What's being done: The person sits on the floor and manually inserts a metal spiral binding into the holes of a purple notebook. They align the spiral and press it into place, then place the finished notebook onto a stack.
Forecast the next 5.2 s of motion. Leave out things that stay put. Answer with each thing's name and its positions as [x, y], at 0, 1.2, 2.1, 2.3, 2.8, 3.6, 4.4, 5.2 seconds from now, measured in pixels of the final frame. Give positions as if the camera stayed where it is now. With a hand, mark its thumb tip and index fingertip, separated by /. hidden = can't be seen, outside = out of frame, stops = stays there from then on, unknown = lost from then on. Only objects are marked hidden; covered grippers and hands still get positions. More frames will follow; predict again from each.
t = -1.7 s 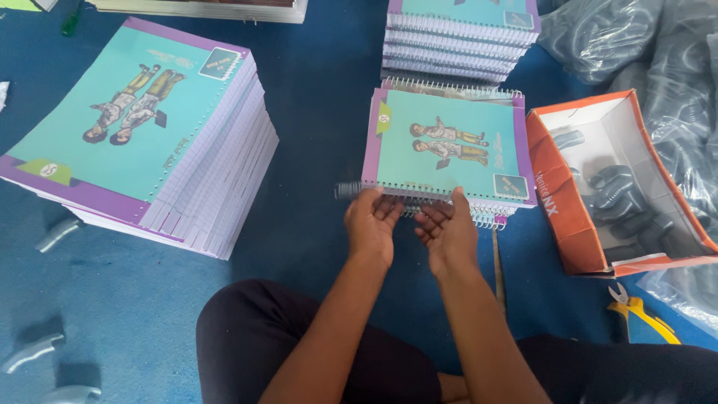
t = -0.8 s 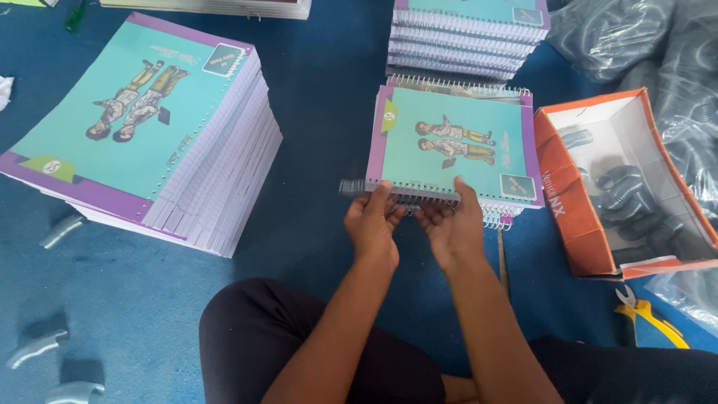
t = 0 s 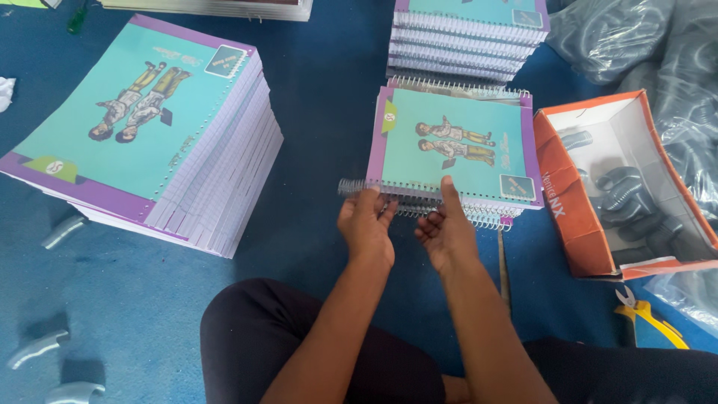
left hand: [374, 189]/[369, 188] [371, 177]/[377, 191] [379, 180]/[381, 191] [371, 181]/[373, 183] [375, 188]/[368, 187] [360, 179]/[365, 181] [383, 181]/[379, 189] [379, 188]/[373, 184]
right hand: [449, 181]/[436, 206] [436, 195]/[433, 191] [474, 202]/[441, 193] [479, 201]/[445, 195] [473, 198]/[453, 196] [471, 184]/[445, 200] [447, 190]/[445, 186] [466, 186]/[454, 192]

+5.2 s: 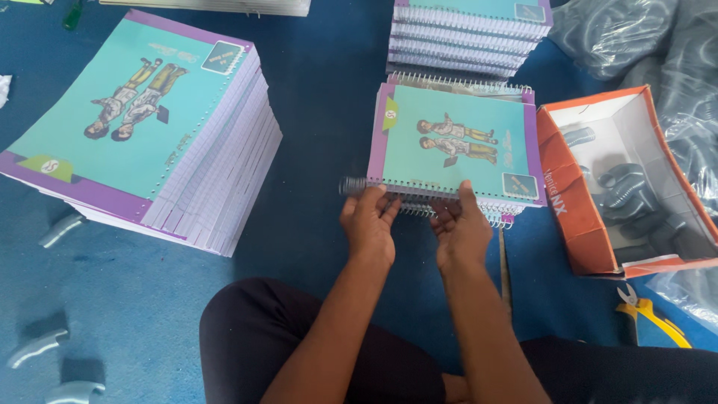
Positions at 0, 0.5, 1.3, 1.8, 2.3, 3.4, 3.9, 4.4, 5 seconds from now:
left hand: [380, 187]/[374, 183] [380, 178]/[377, 185] [375, 182]/[367, 191] [347, 167]/[362, 179] [377, 181]/[365, 187] [385, 175]/[379, 189] [386, 183]/[369, 186] [377, 172]/[383, 188] [378, 179]/[378, 182]
right hand: [468, 185]/[455, 190] [456, 195]/[453, 193] [444, 196]/[443, 189] [444, 192]/[443, 193] [449, 184]/[441, 188] [435, 198]/[441, 188] [442, 178]/[433, 200] [480, 195]/[450, 192] [475, 193]/[453, 196]

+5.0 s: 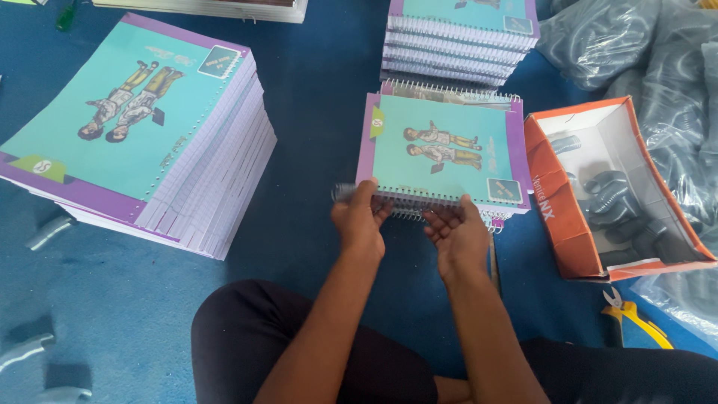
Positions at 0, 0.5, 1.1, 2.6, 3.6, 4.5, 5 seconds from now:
right hand: [467, 196]/[445, 198] [460, 195]/[442, 201] [468, 202]/[446, 202] [449, 197]/[444, 198] [458, 201]/[442, 199] [448, 187]/[439, 198] [430, 203]/[435, 196]

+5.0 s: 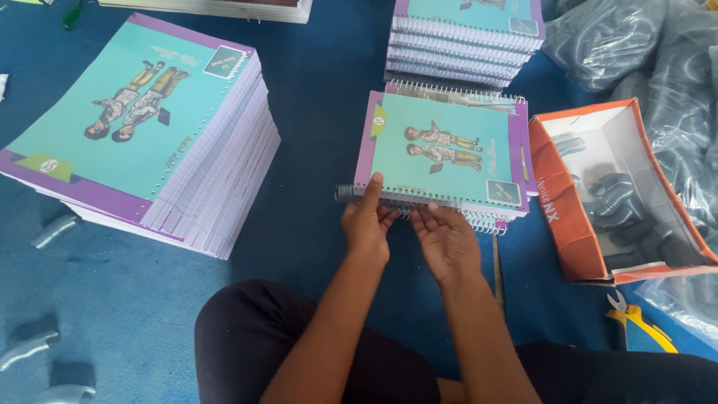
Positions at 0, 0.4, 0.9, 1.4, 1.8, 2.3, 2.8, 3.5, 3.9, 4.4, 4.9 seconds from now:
left hand: [377, 177]/[379, 188] [365, 190]/[366, 185] [369, 172]/[372, 187] [366, 185]/[366, 183] [367, 176]/[373, 188] [373, 189]/[376, 183] [381, 180]/[383, 189] [379, 198]/[362, 185] [376, 183]/[365, 187] [363, 187]/[366, 179] [370, 180]/[361, 184]
right hand: [433, 204]/[438, 197] [441, 187]/[434, 200] [468, 194]/[445, 193] [469, 185]/[440, 212] [456, 197]/[442, 190] [445, 193]/[441, 199] [449, 198]/[436, 189] [452, 185]/[437, 210] [470, 186]/[442, 192] [477, 191]/[443, 202] [483, 186]/[440, 196]

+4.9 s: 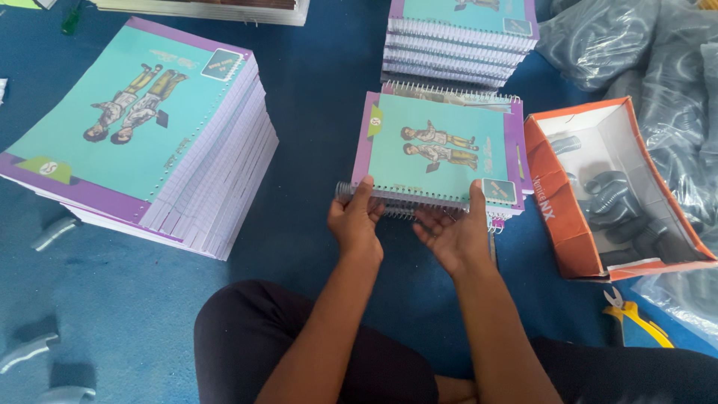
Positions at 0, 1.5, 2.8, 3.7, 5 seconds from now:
right hand: [480, 186]/[438, 196] [439, 199]/[437, 197] [446, 189]/[434, 207] [475, 186]/[444, 214] [476, 189]/[445, 196]

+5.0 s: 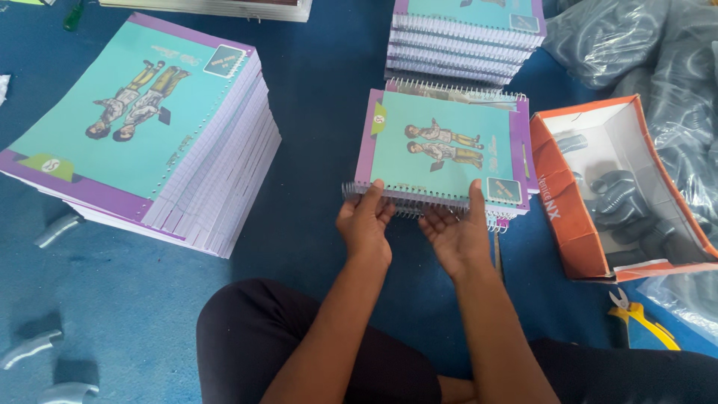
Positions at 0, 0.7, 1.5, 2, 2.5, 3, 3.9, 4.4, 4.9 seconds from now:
right hand: [479, 187]/[447, 194] [455, 188]/[443, 203] [446, 195]/[438, 195] [487, 202]/[468, 195] [489, 185]/[455, 205] [457, 201]/[458, 189] [455, 197]/[450, 189] [462, 186]/[444, 207] [453, 194]/[447, 189]

